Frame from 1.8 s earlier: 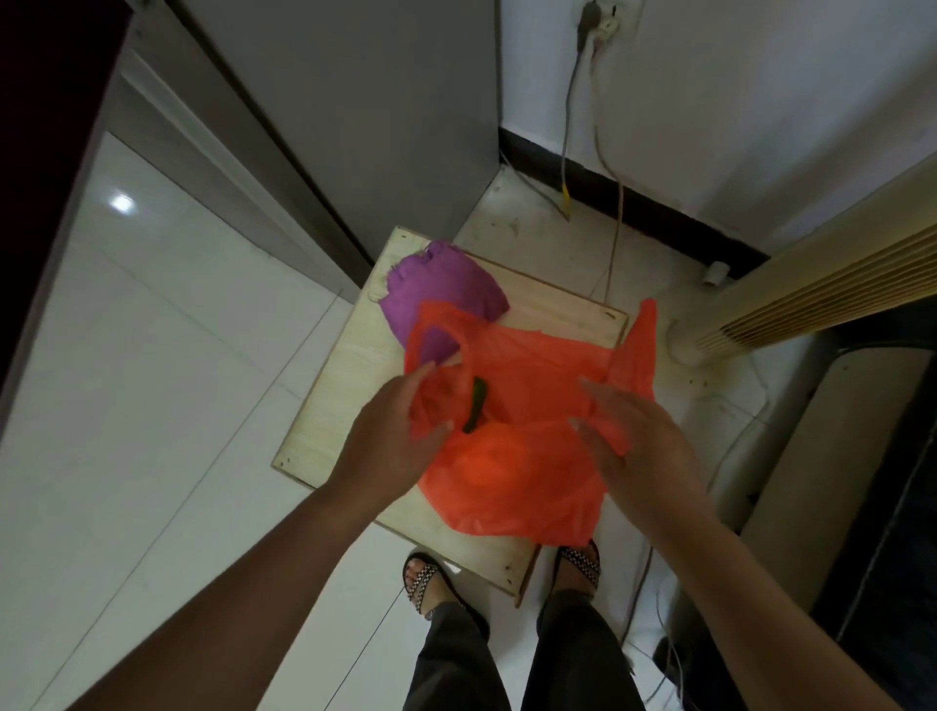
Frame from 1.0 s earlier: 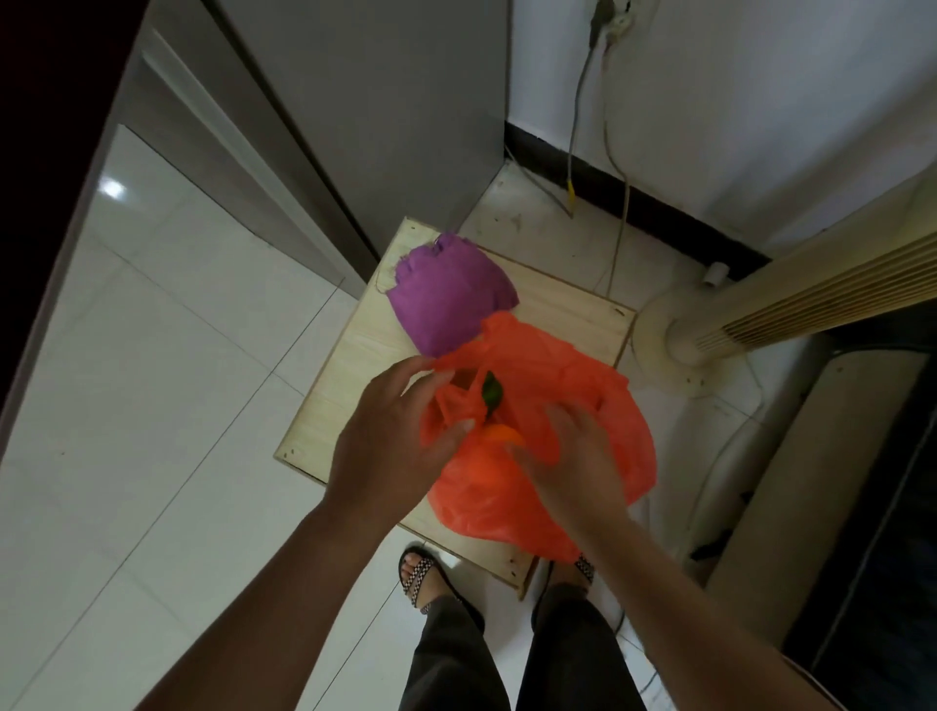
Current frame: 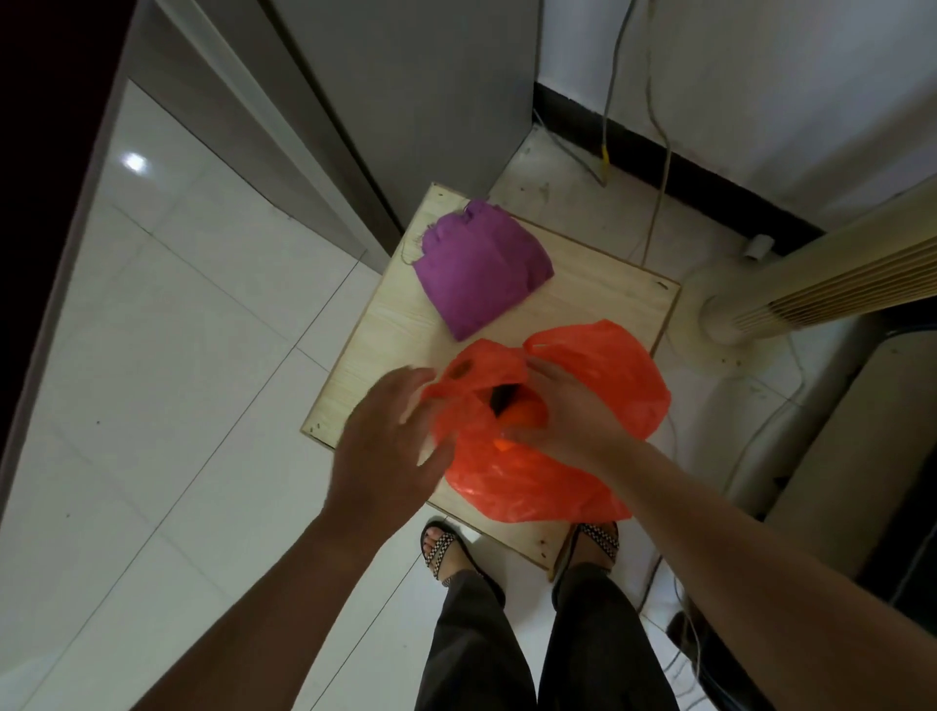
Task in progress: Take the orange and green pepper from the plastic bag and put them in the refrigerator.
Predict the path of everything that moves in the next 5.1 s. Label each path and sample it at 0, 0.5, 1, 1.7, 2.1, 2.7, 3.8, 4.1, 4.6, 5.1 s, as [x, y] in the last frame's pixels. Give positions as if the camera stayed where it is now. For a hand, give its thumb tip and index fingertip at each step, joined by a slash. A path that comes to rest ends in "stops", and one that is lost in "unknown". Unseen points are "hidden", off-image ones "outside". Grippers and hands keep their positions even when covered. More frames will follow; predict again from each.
red plastic bag: [549, 418] [543, 417] [555, 411] [567, 432] [562, 419] [558, 412] [560, 390] stops
orange: [518, 418] [518, 418] [518, 418] [518, 418] [576, 457] [559, 431] [466, 387] [446, 405] [430, 429] [427, 429]
green bell pepper: [502, 399] [502, 399] [502, 399] [502, 399] [502, 399] [502, 399] [502, 399] [502, 399] [495, 415] [514, 413]
left hand: [454, 423]/[448, 384] [467, 428]/[434, 380] [494, 471]/[458, 442] [502, 474]/[469, 450] [499, 481]/[459, 431] [496, 463]/[458, 417] [500, 396]/[450, 333] [486, 414]/[438, 352] [464, 434]/[423, 386] [467, 432]/[421, 381]
right hand: [499, 431]/[502, 357] [545, 443]/[570, 383] [554, 428]/[595, 352] [584, 461]/[601, 394] [552, 436]/[560, 390] [553, 449]/[569, 380] [534, 451]/[557, 364] [535, 431]/[555, 362] [489, 413]/[501, 378] [514, 419]/[532, 354]

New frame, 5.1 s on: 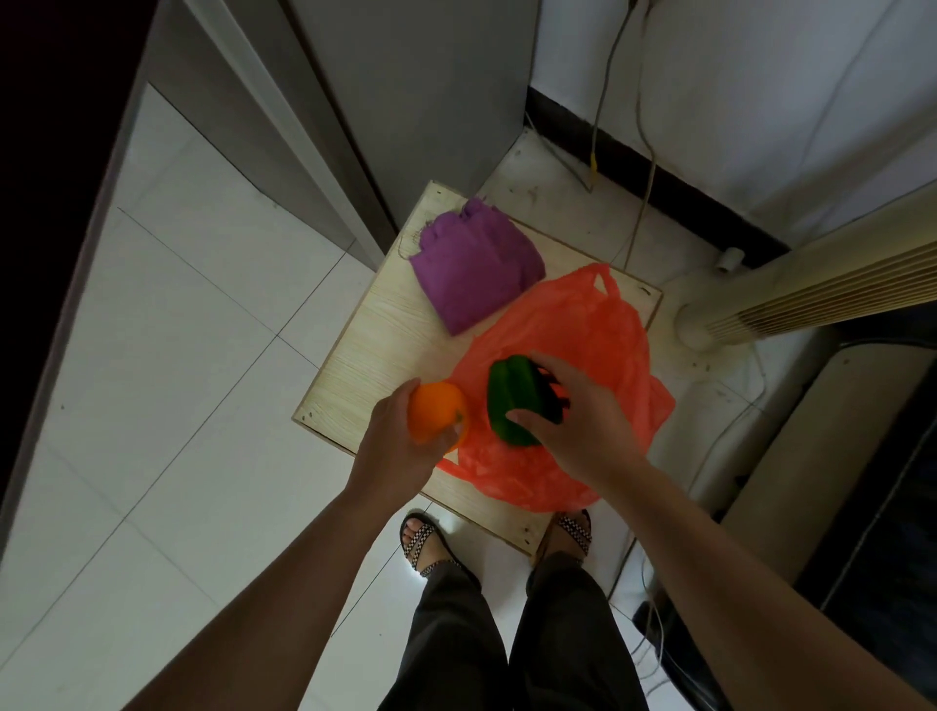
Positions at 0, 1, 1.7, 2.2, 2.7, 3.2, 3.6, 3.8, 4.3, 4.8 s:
orange: [436, 413] outside hidden hidden hidden hidden hidden hidden hidden hidden
left hand: [463, 421]/[418, 371] outside/[369, 527] unknown

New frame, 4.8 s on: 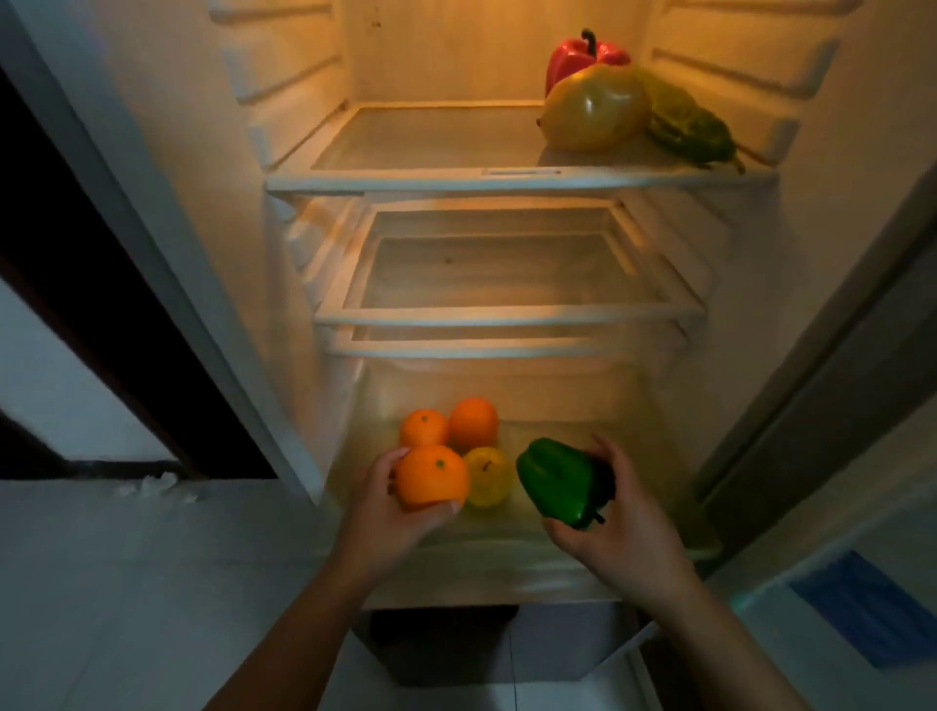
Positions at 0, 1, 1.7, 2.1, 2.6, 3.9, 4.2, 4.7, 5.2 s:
orange: [432, 479] [542, 415] [564, 405] [525, 382] stops
green bell pepper: [564, 481] [620, 466] [623, 466] [571, 427] [577, 303] [628, 94] [632, 100] [646, 92] [617, 86]
yellow mango: [594, 108] [594, 108] [594, 108] [594, 108] [594, 108] [594, 108] [562, 111] [551, 95] [532, 86]
left hand: [463, 512]/[414, 447] [545, 461]/[538, 406] [565, 461]/[560, 396] [560, 458]/[568, 387] [570, 355]/[549, 270] [564, 125]/[547, 56] [571, 153]/[561, 72] [549, 133]/[539, 75] [536, 110]/[515, 67]
right hand: [543, 526]/[585, 431] [594, 485]/[629, 442] [603, 480]/[639, 428] [573, 455]/[601, 380] [585, 333]/[609, 257] [628, 74]/[663, 3] [647, 74]/[674, 19] [614, 100]/[684, 16] [592, 97]/[644, 4]

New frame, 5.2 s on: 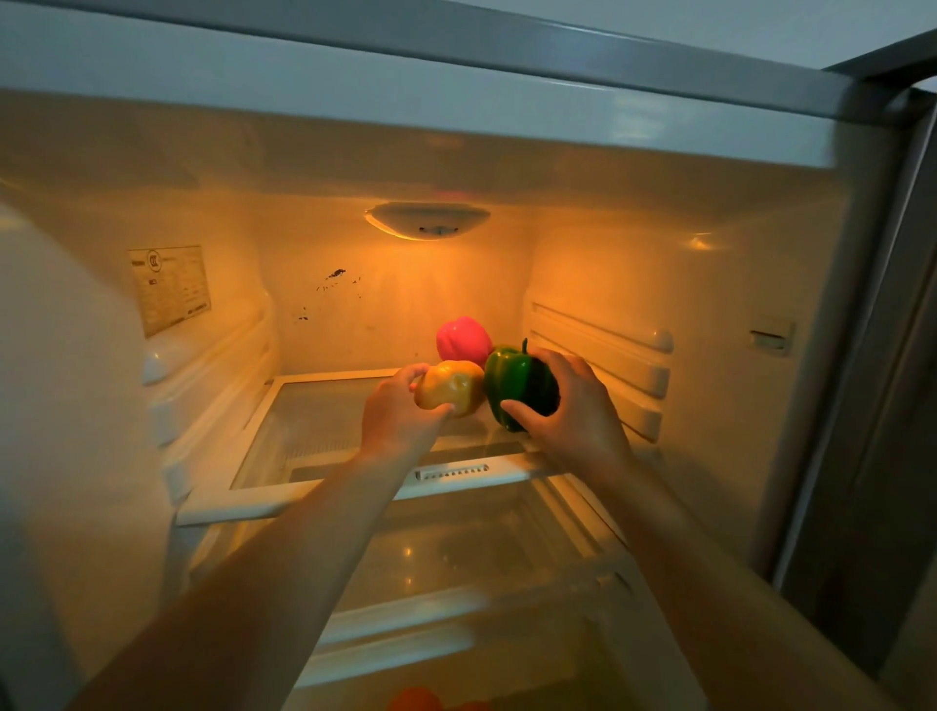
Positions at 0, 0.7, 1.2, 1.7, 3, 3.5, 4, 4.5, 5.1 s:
yellow mango: [451, 387] [458, 384] [432, 403] stops
clear crisper drawer: [454, 682] [454, 682] [454, 682] [454, 682] outside outside outside outside [445, 695]
left hand: [456, 403]/[434, 368] [464, 401]/[438, 363] [476, 448]/[460, 387] outside outside outside outside outside outside
right hand: [503, 402]/[530, 339] [507, 412]/[536, 336] [527, 441]/[556, 372] outside outside outside outside outside outside/[493, 699]

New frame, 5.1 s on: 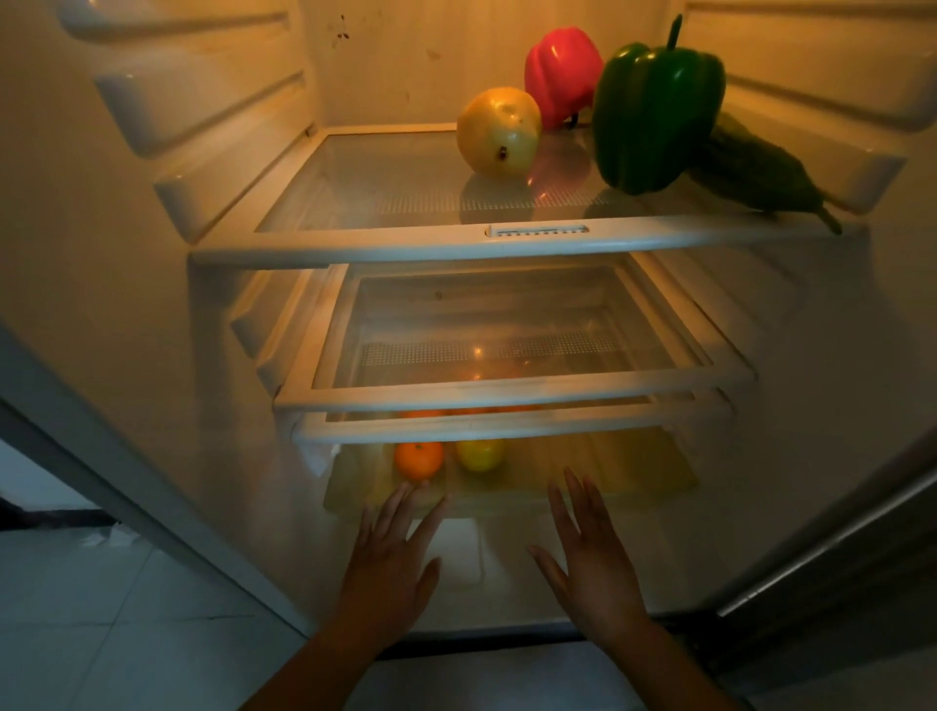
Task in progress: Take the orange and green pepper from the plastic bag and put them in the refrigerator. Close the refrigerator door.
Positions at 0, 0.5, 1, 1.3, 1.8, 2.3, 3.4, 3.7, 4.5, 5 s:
clear crisper drawer: [505, 469] [506, 464] [481, 470] [481, 470] [481, 470] [481, 470] [481, 470] [481, 470] [481, 470] hidden
dark red refrigerator door: [886, 660] [886, 660] [886, 660] [886, 660] [886, 660] [886, 660] hidden hidden outside [639, 323]
left hand: [436, 569]/[446, 497] [447, 546]/[444, 474] [460, 591]/[446, 535] [490, 692]/[486, 609] outside unknown
right hand: [534, 533]/[552, 480] [537, 521]/[552, 481] [553, 608]/[555, 549] outside/[592, 636] outside unknown

